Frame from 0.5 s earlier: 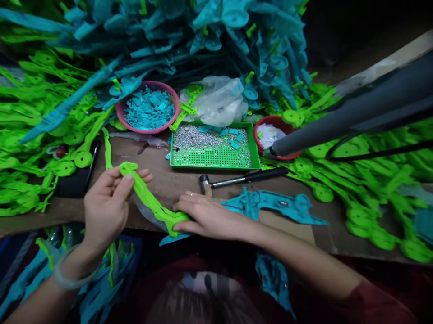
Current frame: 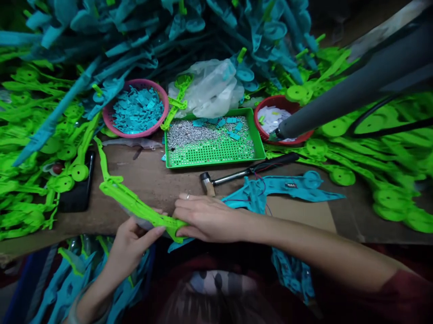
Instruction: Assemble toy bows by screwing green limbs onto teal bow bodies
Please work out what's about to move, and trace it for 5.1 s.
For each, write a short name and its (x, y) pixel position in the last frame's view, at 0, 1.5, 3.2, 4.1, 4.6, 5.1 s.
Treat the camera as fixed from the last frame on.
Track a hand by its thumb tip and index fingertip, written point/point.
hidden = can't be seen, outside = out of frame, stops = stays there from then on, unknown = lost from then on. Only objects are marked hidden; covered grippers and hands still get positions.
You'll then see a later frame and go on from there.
green bow limb cover: (142, 211) (150, 209) (169, 209) (170, 196) (168, 193) (172, 195)
grey electric screwdriver: (338, 97) (338, 97) (374, 19) (234, 96) (217, 270) (347, 178)
left hand: (165, 226)/(163, 215) (132, 183)/(137, 178) (193, 161)/(194, 147) (176, 227)/(189, 213) (177, 225)/(188, 216) (184, 233)/(191, 216)
right hand: (177, 237)/(182, 225) (176, 236)/(180, 223) (238, 104)/(255, 73) (183, 122)/(188, 109) (166, 276)/(146, 249) (172, 188)/(173, 156)

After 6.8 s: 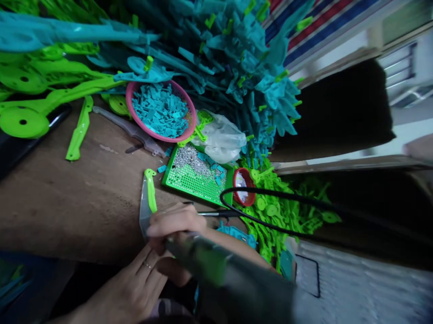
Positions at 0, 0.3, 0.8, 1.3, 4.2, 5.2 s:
green bow limb cover: hidden (155, 215) (152, 218) (152, 221) hidden (143, 180)
grey electric screwdriver: hidden (262, 163) (262, 165) (209, 154) hidden (360, 218)

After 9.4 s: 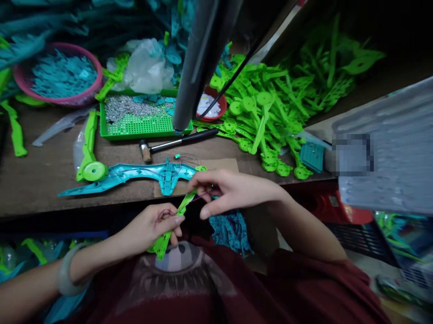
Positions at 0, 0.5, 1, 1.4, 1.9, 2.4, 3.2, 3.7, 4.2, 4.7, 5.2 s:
green bow limb with round end: (177, 216) (164, 204) (174, 205) (173, 200) (178, 199) (177, 199) (181, 207) (184, 199) (186, 198) (186, 187) (191, 188)
left hand: (188, 218)/(178, 230) (168, 211)/(175, 210) (180, 208)/(176, 221) (179, 210)/(180, 223) (181, 206)/(181, 228) (182, 208)/(181, 226) (186, 213)/(188, 224) (187, 204)/(183, 221) (187, 197)/(179, 218) (181, 194)/(175, 199) (187, 195)/(183, 191)
right hand: (194, 214)/(187, 198) (187, 210)/(190, 218) (179, 191)/(179, 194) (200, 195)/(201, 199) (192, 176)/(195, 185) (195, 183)/(200, 185) (194, 185)/(190, 190) (195, 191)/(187, 190) (190, 185)/(191, 189) (199, 184)/(196, 184) (203, 184)/(199, 184)

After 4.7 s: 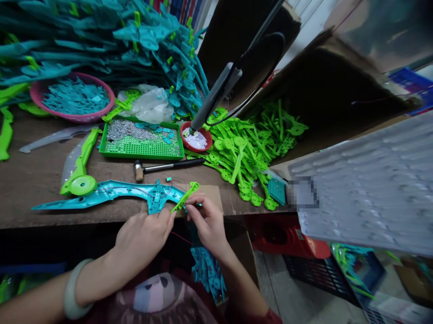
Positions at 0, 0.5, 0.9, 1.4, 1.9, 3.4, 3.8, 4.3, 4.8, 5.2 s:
green bow limb with round end: (176, 209) (180, 210) (180, 210) (187, 213) (313, 176) (227, 185) (227, 187) (229, 186) (227, 187) (226, 187)
left hand: (170, 215)/(162, 221) (177, 216)/(171, 213) (178, 216)/(172, 220) (183, 220)/(176, 229) (247, 214)/(234, 172) (192, 215)/(198, 211) (199, 213)/(201, 213) (204, 216)/(203, 217) (199, 211)/(197, 212) (199, 209)/(192, 215)
right hand: (189, 205)/(185, 206) (192, 206)/(188, 206) (192, 208)/(185, 204) (194, 209)/(188, 206) (371, 192)/(375, 175) (226, 182)/(223, 185) (228, 183)/(226, 185) (219, 206)/(216, 203) (213, 204)/(214, 208) (212, 203)/(208, 208)

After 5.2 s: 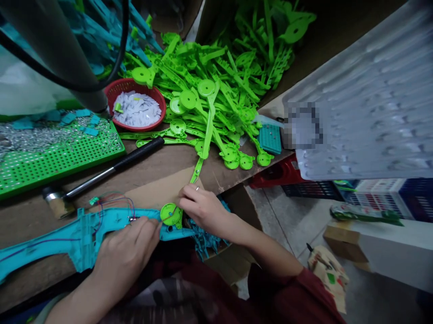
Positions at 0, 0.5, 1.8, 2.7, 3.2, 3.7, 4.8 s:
green bow limb with round end: (197, 172) (194, 175) (194, 176) (203, 157) (203, 157) (203, 157) (194, 174)
left hand: (160, 228)/(156, 235) (152, 211)/(147, 222) (143, 213)/(141, 220) unknown
right hand: (182, 204)/(180, 210) (166, 216)/(171, 217) (163, 225)/(153, 219) (171, 193)/(179, 192) unknown

